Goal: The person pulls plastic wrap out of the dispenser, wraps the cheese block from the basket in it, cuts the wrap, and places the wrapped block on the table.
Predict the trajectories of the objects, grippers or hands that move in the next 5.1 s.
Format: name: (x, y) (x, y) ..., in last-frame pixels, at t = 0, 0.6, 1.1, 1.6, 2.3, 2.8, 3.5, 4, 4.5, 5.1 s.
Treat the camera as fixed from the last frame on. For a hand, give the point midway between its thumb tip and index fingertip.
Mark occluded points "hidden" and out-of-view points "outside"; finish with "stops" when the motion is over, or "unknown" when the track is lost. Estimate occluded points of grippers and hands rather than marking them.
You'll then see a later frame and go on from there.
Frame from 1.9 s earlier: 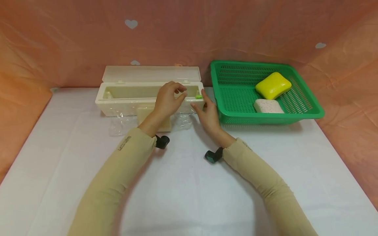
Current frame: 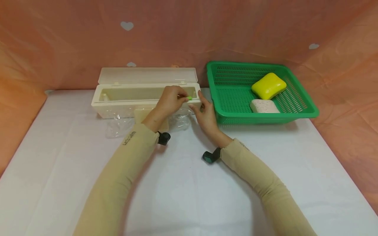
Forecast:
green cutter slider: (189, 98) (187, 98) (179, 99) (175, 99) (162, 99) (157, 99) (153, 99) (143, 100) (125, 100) (119, 101)
left hand: (186, 98) (183, 98) (176, 98) (171, 99) (159, 99) (153, 98) (149, 98) (138, 99) (122, 100) (115, 100)

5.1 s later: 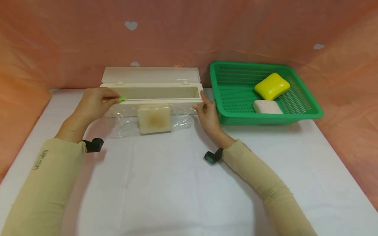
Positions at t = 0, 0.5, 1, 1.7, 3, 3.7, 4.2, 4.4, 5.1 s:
green cutter slider: (122, 100) (112, 99) (108, 100) (101, 101) stops
left hand: (118, 99) (107, 99) (102, 99) (94, 100) (103, 124) (136, 135) (143, 134) stops
right hand: (196, 98) (195, 98) (196, 98) (196, 99) (181, 108) (163, 106) (154, 107) (153, 108) (160, 118)

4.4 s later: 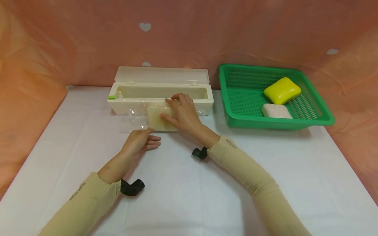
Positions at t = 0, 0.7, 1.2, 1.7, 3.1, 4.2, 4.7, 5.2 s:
speckled white cheese block: (163, 119) (165, 124) (168, 135) (170, 142) stops
clear plastic wrap sheet: (162, 118) (162, 122) (169, 137) (170, 145) (170, 145) (171, 152) stops
left hand: (151, 131) (151, 129) (155, 133) (159, 132) (163, 125) (161, 130) (162, 141) (162, 140)
right hand: (161, 107) (168, 117) (172, 126) (178, 128) (172, 124) (175, 126) (177, 137) (178, 139)

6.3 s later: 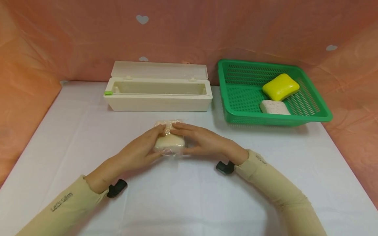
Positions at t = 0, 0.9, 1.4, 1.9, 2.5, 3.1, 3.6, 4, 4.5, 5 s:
speckled white cheese block: (169, 138) (169, 139) (170, 138) (169, 138) (168, 135) (164, 130) (162, 132) (157, 131) (145, 130) (123, 130)
clear plastic wrap sheet: (169, 140) (169, 139) (170, 138) (169, 138) (168, 135) (164, 130) (162, 132) (157, 131) (145, 130) (123, 130)
left hand: (164, 140) (164, 135) (164, 137) (169, 152) (162, 140) (145, 126) (142, 119) (142, 123) (128, 122) (105, 122)
right hand: (173, 143) (173, 139) (174, 136) (178, 125) (176, 126) (171, 124) (170, 123) (165, 123) (158, 126) (137, 128)

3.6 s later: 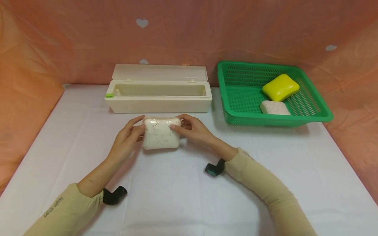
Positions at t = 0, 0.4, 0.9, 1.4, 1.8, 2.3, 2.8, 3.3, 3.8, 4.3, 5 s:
speckled white cheese block: (162, 133) (157, 133) (146, 132) (124, 132) (106, 133) (89, 132) (73, 132) (67, 133) stops
clear plastic wrap sheet: (162, 133) (157, 133) (146, 132) (124, 132) (106, 133) (89, 132) (73, 132) (67, 133) stops
left hand: (142, 121) (143, 125) (129, 124) (106, 124) (87, 125) (68, 125) (52, 124) (46, 126) (43, 120) (73, 111) (101, 105)
right hand: (170, 125) (166, 125) (158, 128) (138, 130) (118, 131) (102, 131) (85, 130) (80, 131) (93, 128) (117, 122) (138, 118)

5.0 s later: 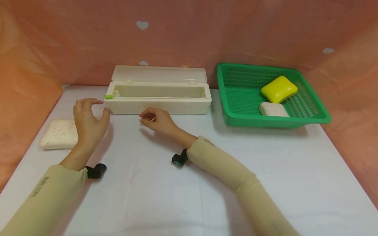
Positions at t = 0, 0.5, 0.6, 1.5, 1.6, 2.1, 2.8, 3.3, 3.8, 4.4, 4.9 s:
clear plastic wrap sheet: hidden hidden hidden hidden hidden (166, 98) (164, 95) (165, 92) (164, 90) (164, 86) (164, 82)
left hand: (101, 106) (121, 96) (124, 95) (139, 95) (139, 95) (140, 97) (136, 91) (135, 87) (132, 82) (132, 73) (130, 64)
right hand: (138, 119) (155, 112) (159, 110) (186, 92) (187, 94) (188, 96) (187, 90) (189, 83) (191, 80) (196, 73) (200, 67)

